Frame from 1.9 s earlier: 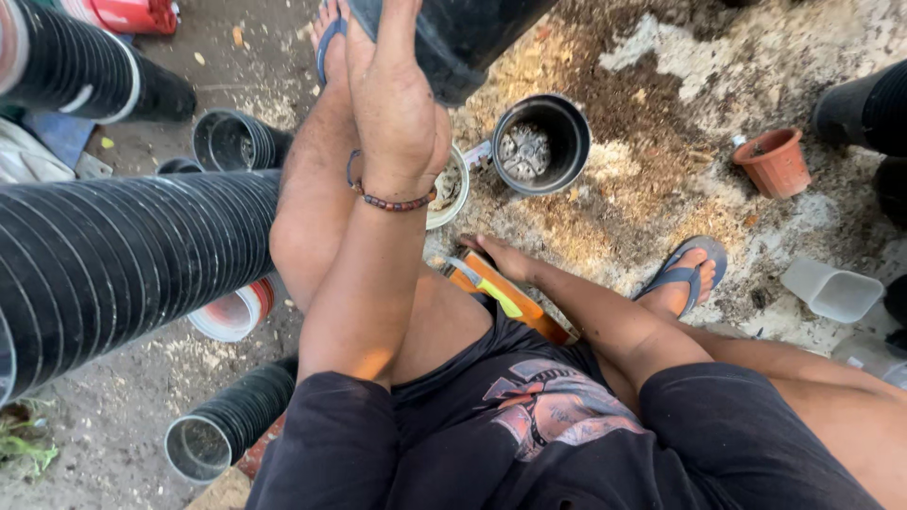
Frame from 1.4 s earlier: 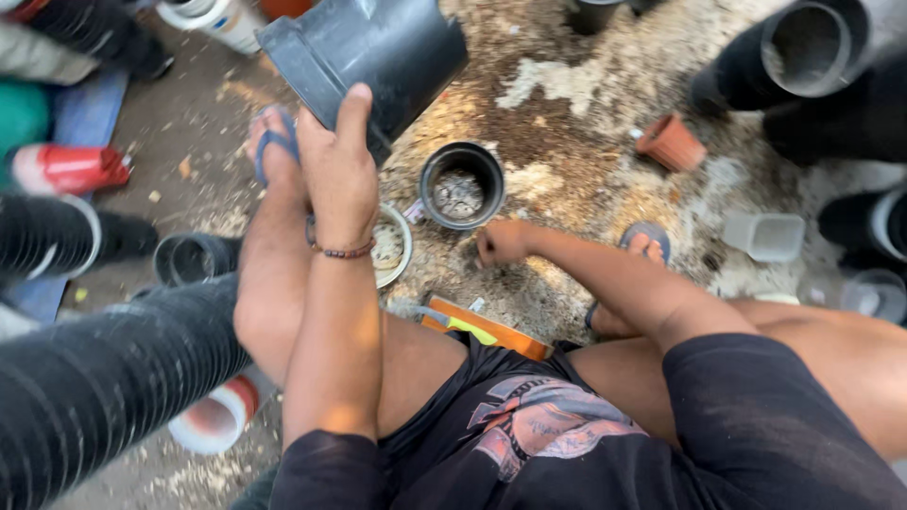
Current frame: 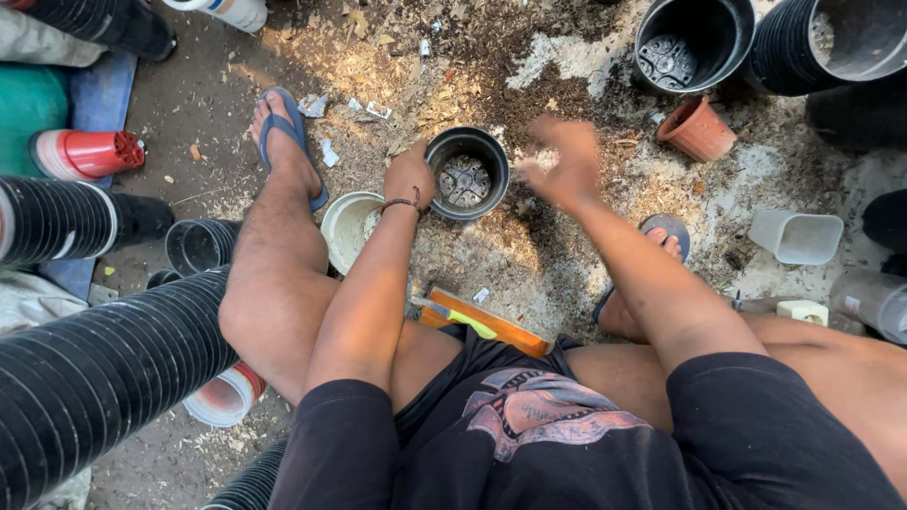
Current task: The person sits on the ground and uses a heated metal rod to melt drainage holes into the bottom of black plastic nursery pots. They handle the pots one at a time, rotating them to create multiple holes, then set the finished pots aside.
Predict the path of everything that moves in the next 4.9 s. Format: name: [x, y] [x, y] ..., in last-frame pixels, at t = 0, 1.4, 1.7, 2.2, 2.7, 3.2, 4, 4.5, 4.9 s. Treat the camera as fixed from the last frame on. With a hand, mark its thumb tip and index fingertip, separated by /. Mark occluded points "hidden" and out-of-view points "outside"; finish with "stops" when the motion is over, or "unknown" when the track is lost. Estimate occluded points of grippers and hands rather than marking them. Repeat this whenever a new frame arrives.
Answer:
black plastic nursery pot: [465, 173] [575, 133] [546, 174] [544, 184] [539, 187] [538, 128] [310, 245] outside outside
black plastic nursery pot: hidden [473, 227] [443, 178] [440, 133] [426, 124] [412, 134] [411, 156] [445, 149] [451, 90]
left hand: [423, 162]/[423, 141] [485, 246]/[470, 167] [449, 166]/[427, 145] [400, 110]/[432, 124] [381, 100]/[429, 118] [375, 111]/[396, 115] [389, 122]/[371, 137] [419, 127]/[409, 138] [427, 131]/[408, 129]
right hand: [539, 170]/[543, 146] [650, 92]/[634, 91] [601, 143]/[584, 147] [587, 151]/[572, 163] [582, 150]/[567, 161] [593, 66]/[580, 82] [368, 280]/[401, 300] [127, 451]/[140, 414] outside

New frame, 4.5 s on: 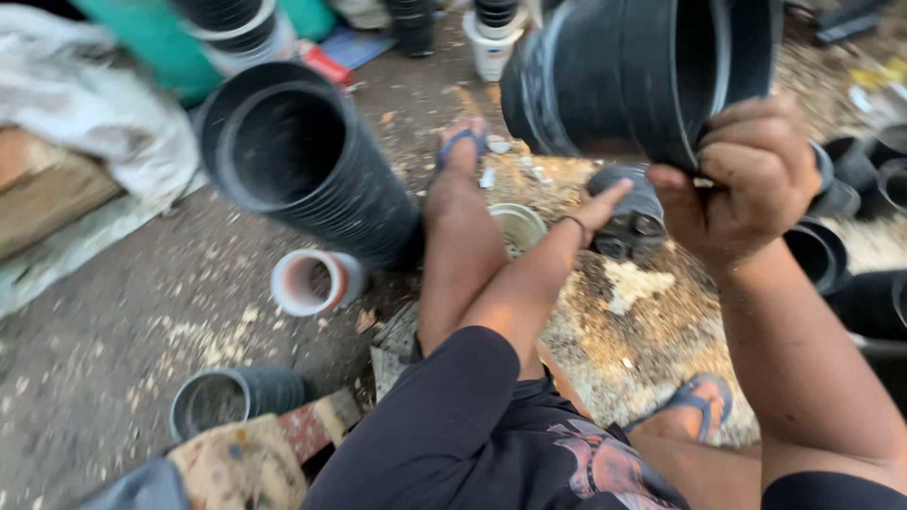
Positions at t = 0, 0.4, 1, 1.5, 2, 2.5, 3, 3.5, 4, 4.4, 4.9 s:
black plastic nursery pot: [638, 78] [267, 114] hidden hidden hidden hidden hidden hidden hidden hidden hidden
black plastic nursery pot: [628, 213] [673, 175] [669, 202] [663, 282] [659, 244] [664, 189] [669, 205] [673, 197] [703, 206] [689, 216] [687, 228]
left hand: [628, 185]/[599, 192] [643, 188]/[605, 185] [650, 160]/[646, 180] [639, 161]/[643, 183] [667, 243]/[651, 180] [656, 145]/[634, 154] [654, 153]/[638, 179] [661, 149]/[638, 159] [670, 155]/[680, 185] [671, 156]/[670, 189] [689, 176]/[675, 183]
right hand: [626, 177]/[694, 152] [337, 169]/[311, 163] [709, 163]/[711, 167] [690, 266]/[668, 277] [698, 248]/[668, 251] [693, 215]/[668, 236] [722, 235]/[733, 198] [682, 247]/[675, 235] [744, 225]/[770, 190] [708, 236]/[707, 217] [678, 223]/[656, 223]

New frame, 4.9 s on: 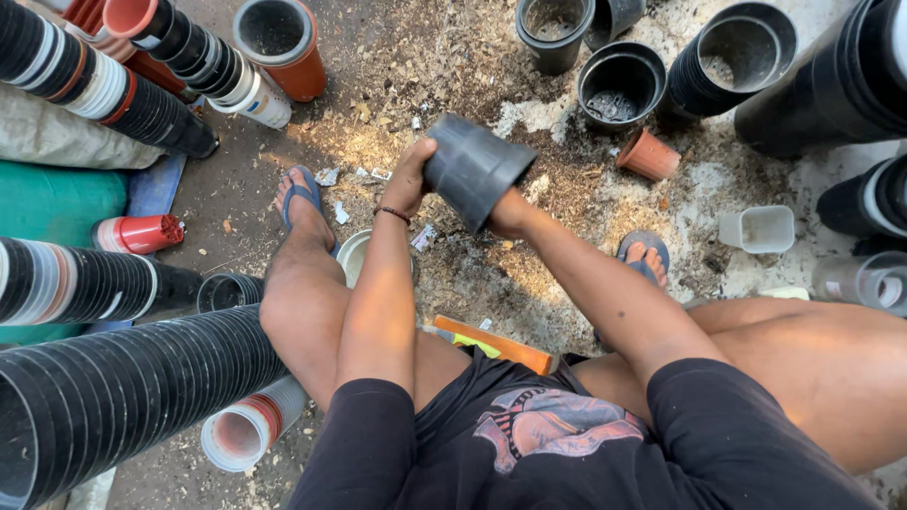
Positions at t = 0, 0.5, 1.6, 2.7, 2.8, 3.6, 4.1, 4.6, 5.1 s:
black plastic nursery pot: [476, 170] [468, 147] [474, 129] outside outside hidden hidden hidden hidden
tall stack of black nursery pots: [128, 394] [128, 394] [128, 394] [128, 394] [128, 394] [86, 437] [100, 420] [105, 397] [149, 379]
white pot nested in a black pot: [368, 259] [368, 259] [368, 259] [368, 259] [368, 259] [366, 264] [364, 227] [392, 191] [388, 244]
left hand: [429, 138]/[445, 134] [418, 134]/[409, 97] [372, 136]/[387, 112] outside outside outside outside outside [30, 458]/outside
right hand: [464, 174]/[453, 183] [473, 156]/[447, 159] [499, 109]/[471, 112] [434, 102]/[429, 94] [418, 107]/[411, 102] [387, 258]/[395, 256] [407, 205]/[414, 213] [443, 178]/[451, 175] [417, 170]/[445, 132]

